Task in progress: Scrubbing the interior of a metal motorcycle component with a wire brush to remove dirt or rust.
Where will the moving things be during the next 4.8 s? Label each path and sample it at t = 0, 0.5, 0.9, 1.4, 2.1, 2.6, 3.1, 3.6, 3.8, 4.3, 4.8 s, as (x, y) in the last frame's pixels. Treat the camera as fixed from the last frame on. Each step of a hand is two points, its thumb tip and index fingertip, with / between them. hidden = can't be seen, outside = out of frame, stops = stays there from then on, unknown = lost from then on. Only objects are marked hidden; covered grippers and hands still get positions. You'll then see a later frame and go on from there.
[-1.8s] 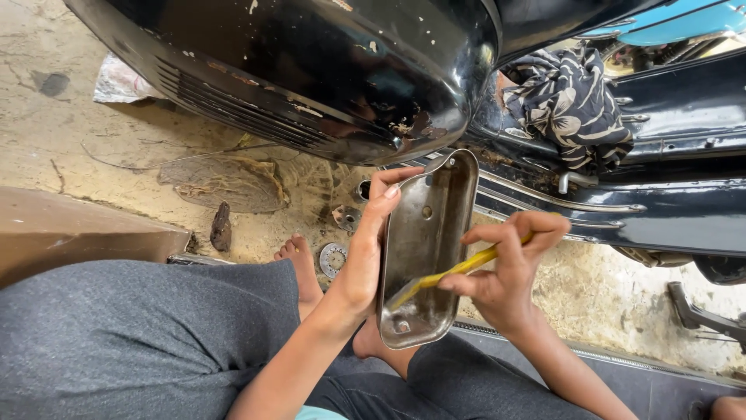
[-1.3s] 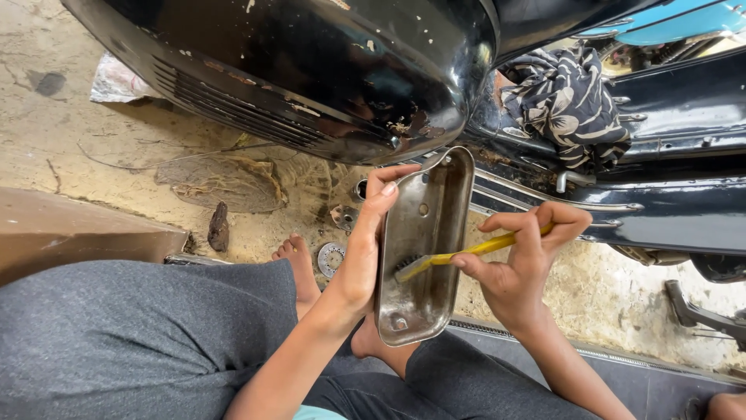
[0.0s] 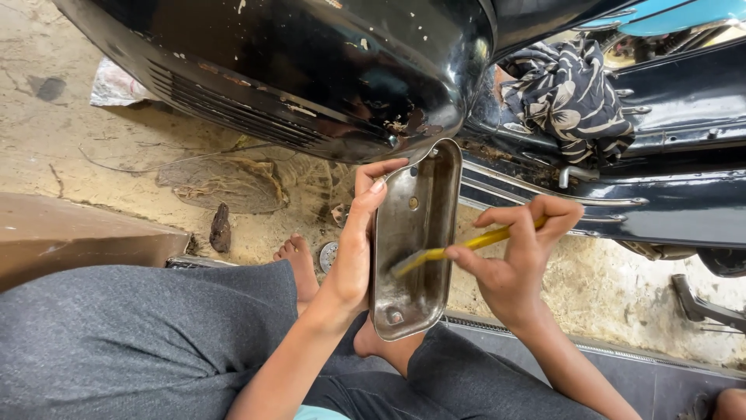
yellow wire brush: (467, 246) (445, 266) (451, 263) (468, 246) (464, 253) (449, 263) (463, 242) (443, 262) (466, 239) (447, 265) (468, 247)
left hand: (388, 188)/(410, 162) (383, 187)/(408, 160) (390, 190)/(416, 163) (389, 188)/(413, 164) (392, 189)/(417, 164) (393, 192)/(419, 165) (400, 191)/(425, 168) (383, 188)/(408, 164) (380, 186)/(405, 163) (389, 187)/(412, 166) (392, 185)/(418, 163)
right hand: (444, 249)/(486, 228) (421, 273)/(460, 241) (426, 270)/(463, 239) (443, 247)/(485, 230) (438, 256)/(480, 238) (421, 269)/(459, 236) (435, 239)/(477, 222) (414, 269)/(452, 236) (439, 238)/(481, 220) (419, 272)/(457, 241) (441, 248)/(482, 233)

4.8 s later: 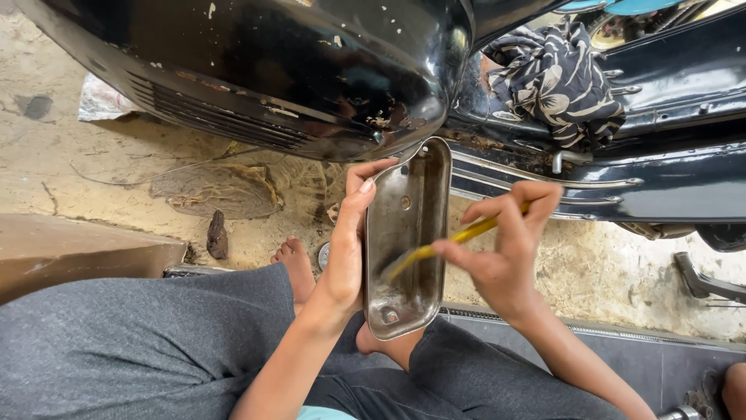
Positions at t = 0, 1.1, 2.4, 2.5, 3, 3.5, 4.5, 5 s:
yellow wire brush: (457, 239) (433, 262) (438, 259) (443, 254) (449, 247) (448, 251) (437, 264) (453, 240)
right hand: (429, 242)/(471, 225) (409, 268)/(445, 240) (412, 262)/(451, 237) (415, 258)/(454, 238) (420, 250)/(462, 234) (421, 255)/(459, 235) (412, 272)/(445, 239) (428, 242)/(468, 224)

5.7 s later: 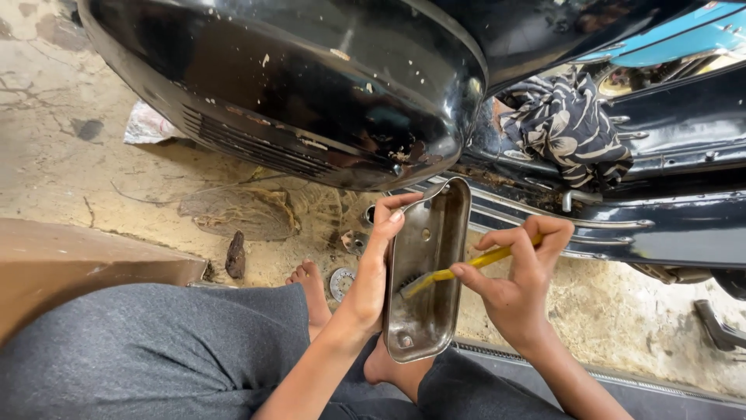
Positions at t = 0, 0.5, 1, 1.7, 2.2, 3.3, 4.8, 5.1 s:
oblong metal cover: (425, 272) (419, 262) (415, 273) (406, 277) (404, 280) (400, 280) (408, 287) (411, 287)
yellow wire brush: (471, 265) (445, 283) (464, 259) (451, 271) (456, 266) (453, 268) (449, 287) (456, 283)
left hand: (406, 215)/(425, 197) (383, 206)/(411, 184) (381, 218)/(409, 194) (372, 224)/(400, 206) (371, 225)/(400, 205) (365, 224)/(395, 207) (381, 231)/(408, 213) (383, 230)/(410, 212)
right hand: (448, 264)/(485, 248) (423, 291)/(448, 263) (444, 257)/(473, 248) (432, 272)/(456, 263) (437, 268)/(462, 264) (429, 271)/(452, 262) (421, 299)/(445, 285) (427, 290)/(451, 281)

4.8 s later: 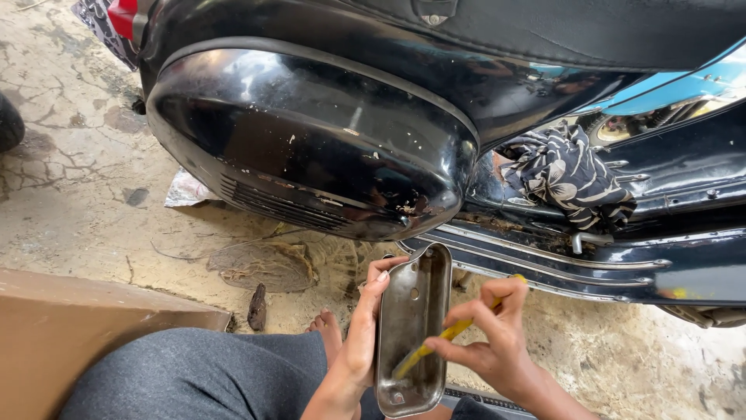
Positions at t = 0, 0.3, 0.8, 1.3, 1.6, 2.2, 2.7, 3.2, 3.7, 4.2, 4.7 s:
yellow wire brush: (455, 330) (461, 326) (459, 326) (458, 317) (457, 316) (443, 333) (457, 315) (445, 333) (456, 318) (450, 329) (464, 311)
right hand: (428, 342)/(451, 328) (434, 333)/(456, 324) (432, 332)/(452, 321) (439, 317)/(461, 313) (436, 318)/(458, 306) (421, 342)/(438, 325) (433, 319)/(455, 306) (423, 339)/(441, 327) (432, 322)/(451, 314) (425, 337)/(444, 325) (438, 313)/(458, 307)

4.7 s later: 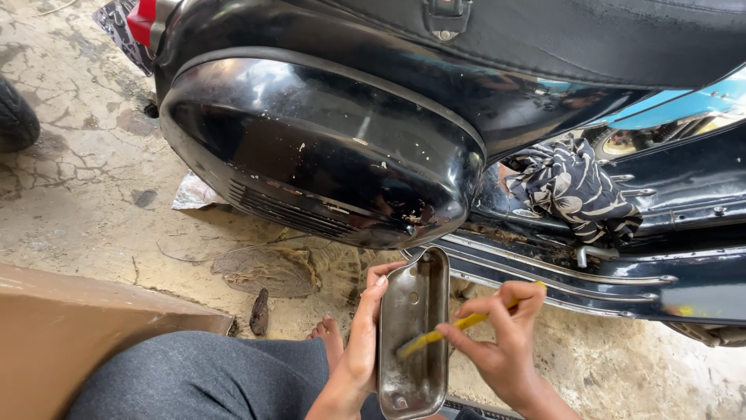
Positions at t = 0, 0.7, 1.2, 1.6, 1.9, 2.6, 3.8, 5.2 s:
yellow wire brush: (467, 321) (463, 323) (449, 340) (445, 343) (453, 337) (462, 326) (460, 321) (456, 327)
right hand: (441, 322)/(461, 317) (438, 325)/(457, 315) (424, 347)/(442, 334) (416, 355)/(438, 338) (427, 344)/(447, 333) (434, 328)/(455, 324) (438, 322)/(455, 316) (432, 330)/(448, 324)

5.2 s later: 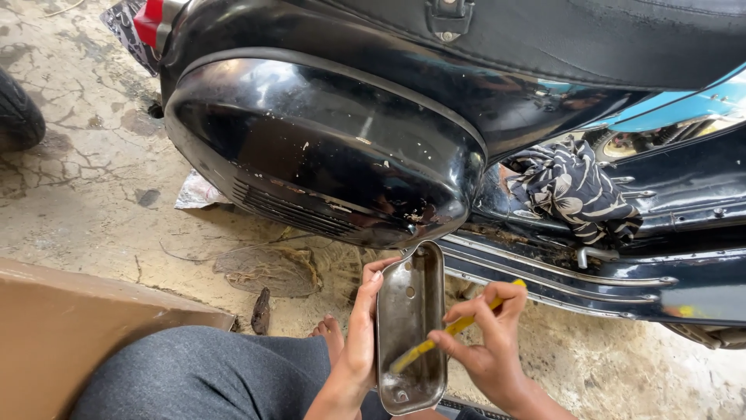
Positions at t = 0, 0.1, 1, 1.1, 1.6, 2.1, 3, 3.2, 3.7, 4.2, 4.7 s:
yellow wire brush: (456, 327) (459, 321) (446, 339) (458, 324) (449, 332) (461, 317) (465, 324) (459, 319) (461, 322) (451, 332) (458, 321)
right hand: (432, 329)/(448, 323) (436, 323)/(453, 316) (423, 343)/(438, 331) (435, 326)/(452, 319) (422, 344)/(440, 328) (436, 320)/(451, 314) (443, 329)/(454, 312) (445, 322)/(453, 292) (442, 329)/(452, 305) (430, 342)/(439, 322) (441, 326)/(447, 317)

